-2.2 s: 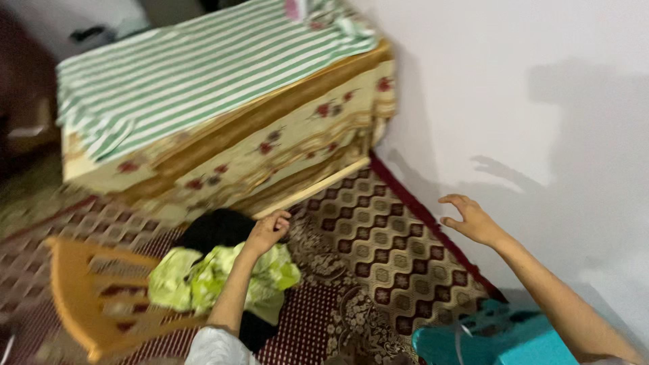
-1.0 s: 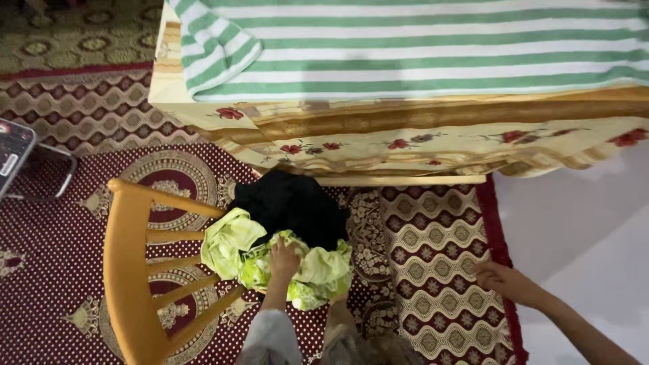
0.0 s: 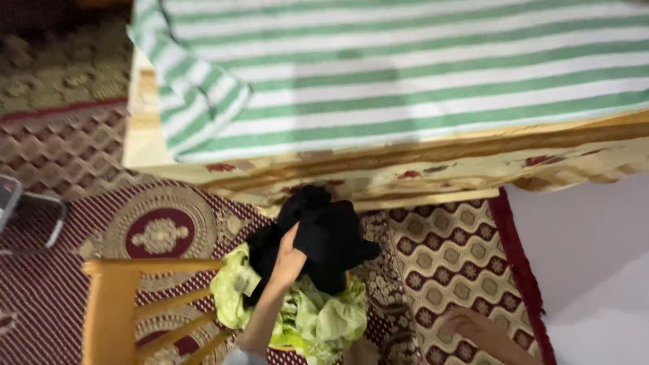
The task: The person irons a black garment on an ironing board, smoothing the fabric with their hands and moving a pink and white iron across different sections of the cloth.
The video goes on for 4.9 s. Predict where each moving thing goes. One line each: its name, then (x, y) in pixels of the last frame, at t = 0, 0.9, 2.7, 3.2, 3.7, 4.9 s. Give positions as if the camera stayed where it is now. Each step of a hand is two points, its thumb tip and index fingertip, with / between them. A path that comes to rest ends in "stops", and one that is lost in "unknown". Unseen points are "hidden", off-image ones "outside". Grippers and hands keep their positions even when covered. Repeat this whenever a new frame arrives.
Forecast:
black garment: (316, 241) outside outside outside outside outside
left hand: (311, 233)/(314, 219) (603, 182)/(591, 90) (423, 6)/(421, 24) outside outside outside
right hand: (451, 323)/(442, 314) outside outside outside outside outside

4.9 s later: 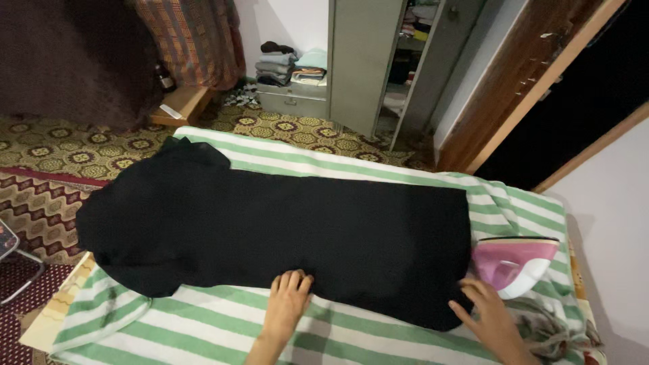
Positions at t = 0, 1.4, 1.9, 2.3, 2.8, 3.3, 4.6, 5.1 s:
pink and white iron: (512, 264) (512, 264) (512, 264) (512, 264) (512, 264) (512, 264) (508, 241) (416, 277)
left hand: (309, 295)/(309, 277) (341, 296)/(343, 278) (318, 241)/(314, 219) (324, 226)/(317, 204) (317, 225)/(310, 203) (315, 223)/(309, 200) (350, 275)/(349, 251) (346, 279)/(338, 252)
right hand: (454, 304)/(465, 284) (422, 319)/(420, 298) (403, 243)/(411, 220) (362, 239)/(365, 216) (365, 227)/(366, 206) (389, 218)/(396, 198) (489, 265)/(503, 261) (416, 263)/(428, 253)

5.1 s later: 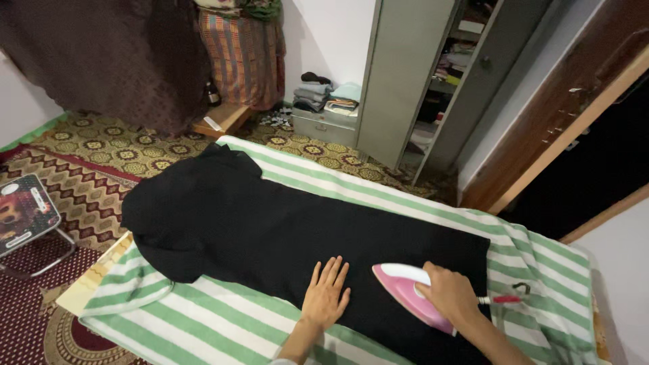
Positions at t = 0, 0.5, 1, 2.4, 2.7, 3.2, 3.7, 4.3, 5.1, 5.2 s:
pink and white iron: (413, 292) (443, 256) (451, 298) (481, 249) (451, 306) (491, 268) (495, 262) (469, 343) (300, 307) (274, 297)
left hand: (348, 288)/(344, 261) (349, 292)/(345, 264) (346, 288)/(345, 261) outside outside outside (431, 360)/(437, 323) (286, 315)/(282, 301) (195, 271)/(192, 278) (191, 273)/(188, 283)
right hand: (416, 284)/(429, 276) (446, 252)/(458, 248) (452, 298)/(465, 290) (475, 250)/(488, 245) (442, 305)/(452, 299) (486, 268)/(500, 267) (508, 257)/(513, 254) (467, 340)/(482, 332) (324, 306)/(335, 295) (304, 298)/(314, 287)

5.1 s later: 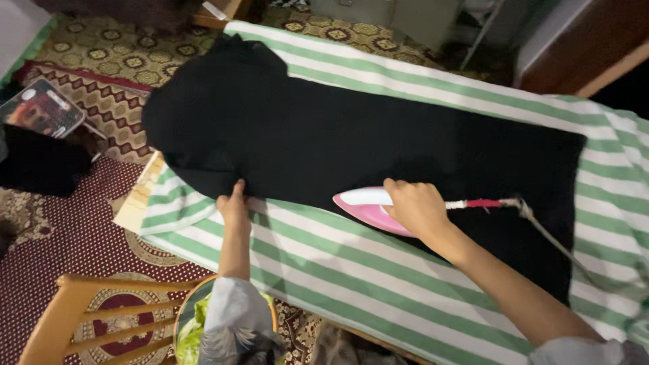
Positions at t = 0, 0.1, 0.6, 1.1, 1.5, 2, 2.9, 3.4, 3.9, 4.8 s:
pink and white iron: (375, 209) (351, 203) (288, 194) (337, 202) (450, 232) (422, 217) (372, 103) (377, 153) (411, 180) (430, 139)
left hand: (241, 180)/(238, 187) (238, 182)/(237, 192) (246, 194)/(243, 212) (236, 192)/(233, 213) (231, 190)/(227, 192) (356, 213)/(343, 188) (365, 196)/(352, 168) (358, 190)/(349, 177) (373, 171)/(358, 151) (397, 177)/(379, 154)
right hand: (383, 205)/(395, 194) (361, 199)/(371, 188) (299, 190)/(300, 177) (347, 197)/(353, 186) (458, 236)/(476, 221) (431, 216)/(446, 205) (381, 95)/(391, 82) (384, 148)/(395, 138) (419, 177)/(434, 165) (437, 136)/(450, 126)

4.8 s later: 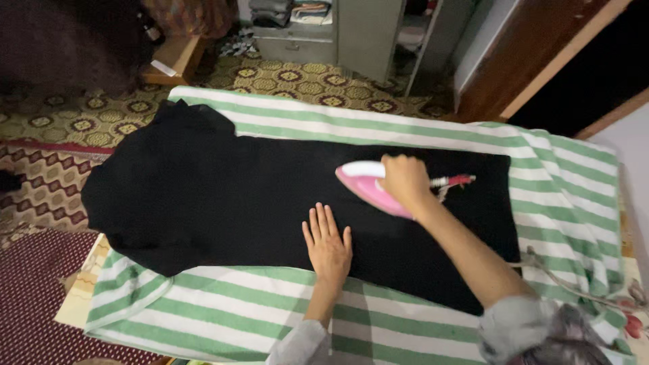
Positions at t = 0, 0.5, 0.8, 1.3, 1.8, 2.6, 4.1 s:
pink and white iron: (372, 185) (424, 217) (432, 170) (438, 186) (468, 194) (406, 226) (252, 247)
left hand: (346, 227)/(325, 207) (356, 216)/(338, 196) (375, 217)/(360, 192) (373, 220)/(359, 195) (372, 221)/(357, 197) (360, 241)/(345, 216) (225, 273)/(198, 251)
right hand: (379, 181)/(389, 170) (432, 215)/(448, 205) (442, 168)/(457, 157) (444, 185)/(458, 176) (475, 192)/(495, 182) (418, 220)/(429, 207) (264, 243)/(268, 230)

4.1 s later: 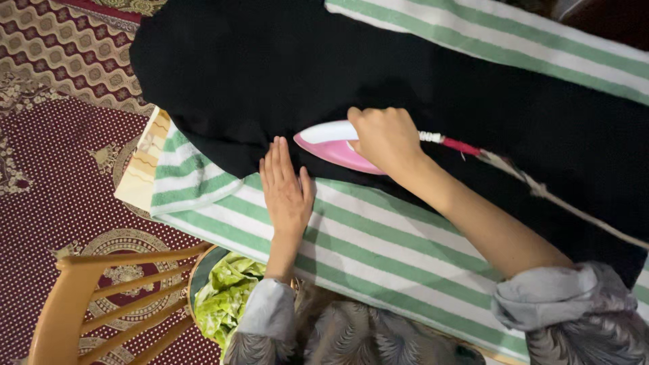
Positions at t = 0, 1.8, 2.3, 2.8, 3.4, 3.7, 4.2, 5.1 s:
pink and white iron: (340, 145) (337, 151) (373, 66) (372, 110) (370, 171) (458, 124) (547, 126) (617, 210)
left hand: (304, 169)/(280, 139) (308, 173)/(285, 139) (306, 172)/(292, 139) (306, 172)/(290, 139) (309, 165)/(294, 138) (312, 166)/(297, 140) (320, 193)/(307, 166) (332, 143)/(338, 158)
right hand: (353, 143)/(364, 127) (353, 148)/(362, 133) (383, 54)/(393, 46) unknown

